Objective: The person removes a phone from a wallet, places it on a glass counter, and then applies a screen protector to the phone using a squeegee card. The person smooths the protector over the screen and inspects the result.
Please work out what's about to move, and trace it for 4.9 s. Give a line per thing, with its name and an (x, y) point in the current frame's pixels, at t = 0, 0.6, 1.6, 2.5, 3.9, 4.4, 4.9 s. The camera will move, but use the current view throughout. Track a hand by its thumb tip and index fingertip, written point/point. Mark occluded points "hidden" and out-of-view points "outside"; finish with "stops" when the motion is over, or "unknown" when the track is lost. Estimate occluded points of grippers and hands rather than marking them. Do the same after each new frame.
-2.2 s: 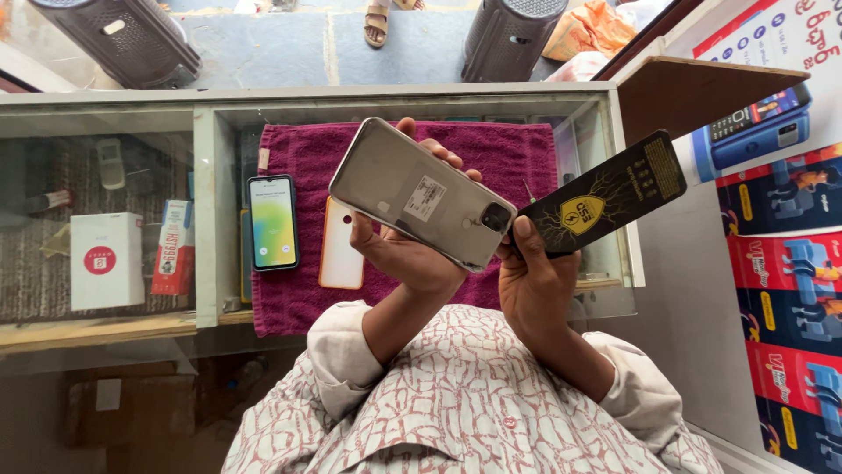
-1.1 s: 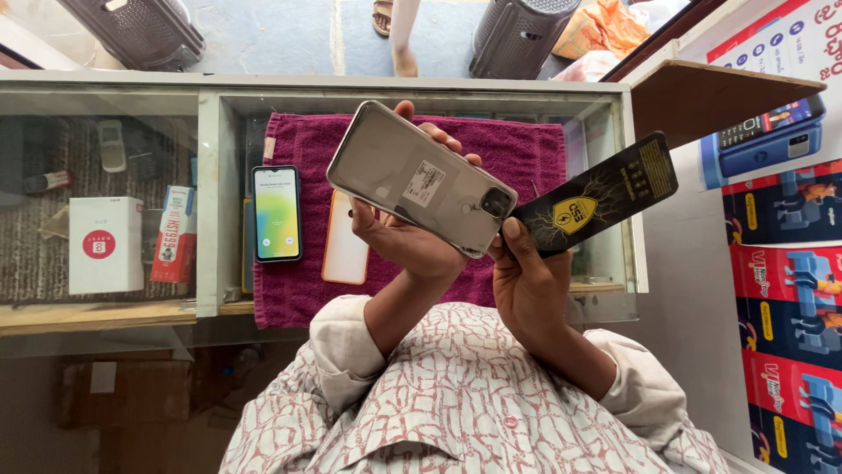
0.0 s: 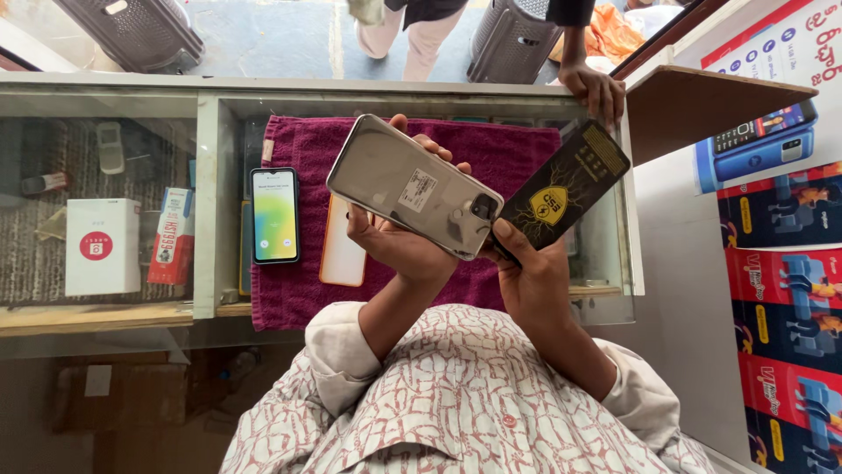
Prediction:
left hand: (348, 201)/(400, 126) (348, 184)/(406, 108) (352, 162)/(405, 83) (356, 164)/(431, 109) (372, 203)/(454, 172) (387, 193)/(473, 174) (399, 196)/(473, 182)
right hand: (507, 223)/(509, 214) (509, 218)/(511, 219) (481, 242)/(482, 234) (518, 241)/(519, 240) (500, 253)/(493, 250) (503, 256)/(498, 240) (501, 257)/(489, 237)

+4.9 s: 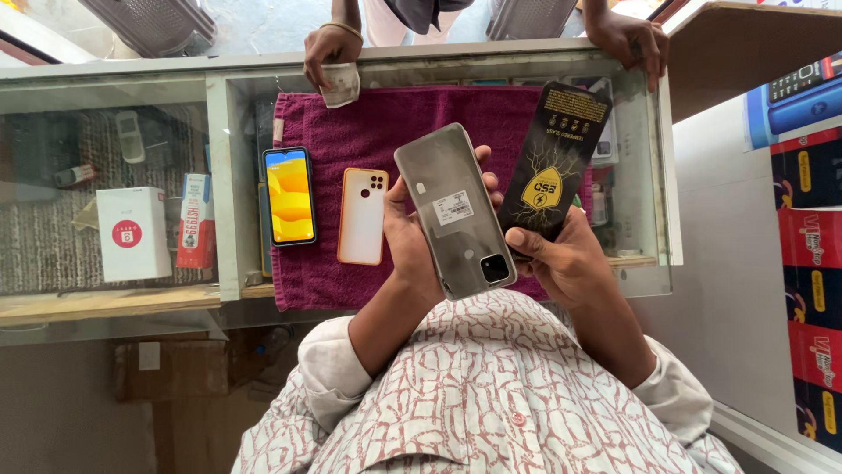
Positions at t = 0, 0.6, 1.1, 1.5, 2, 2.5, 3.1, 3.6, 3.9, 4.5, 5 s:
left hand: (403, 170)/(483, 151) (402, 176)/(472, 150) (406, 177)/(481, 156) (388, 180)/(464, 151) (386, 186)/(460, 148) (384, 190)/(459, 151) (392, 181)/(464, 144) (391, 182)/(458, 147) (383, 178)/(447, 141) (394, 177)/(463, 146) (397, 177)/(462, 160)
right hand: (515, 231)/(502, 210) (507, 229)/(499, 217) (512, 228)/(498, 208) (523, 225)/(538, 213) (475, 255)/(496, 213) (469, 250)/(492, 222) (478, 245)/(501, 213) (484, 238)/(505, 213) (494, 215)/(493, 211) (475, 246)/(496, 212) (480, 237)/(485, 221)

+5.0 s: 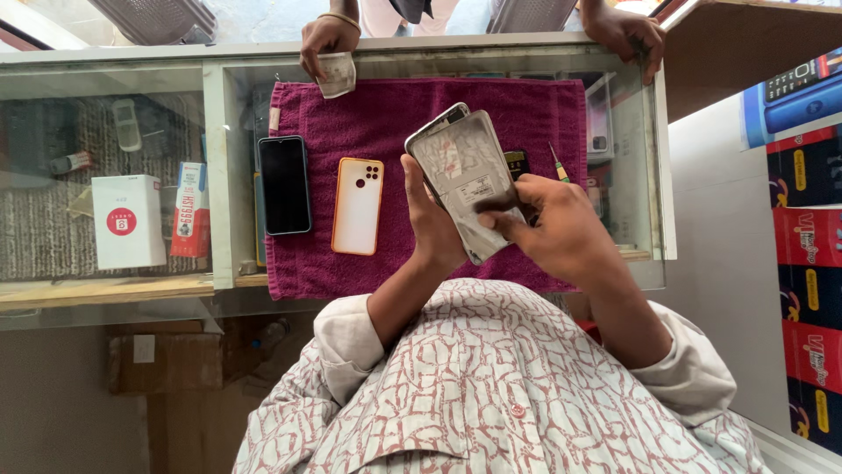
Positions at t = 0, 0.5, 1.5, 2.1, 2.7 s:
left hand: (401, 164)/(466, 148) (405, 159)/(473, 146) (356, 181)/(473, 124) (470, 231)/(528, 223) (512, 264)/(514, 163)
right hand: (484, 225)/(489, 210) (487, 210)/(495, 214) (490, 225)/(522, 193) (512, 249)/(530, 233) (542, 221)/(551, 205)

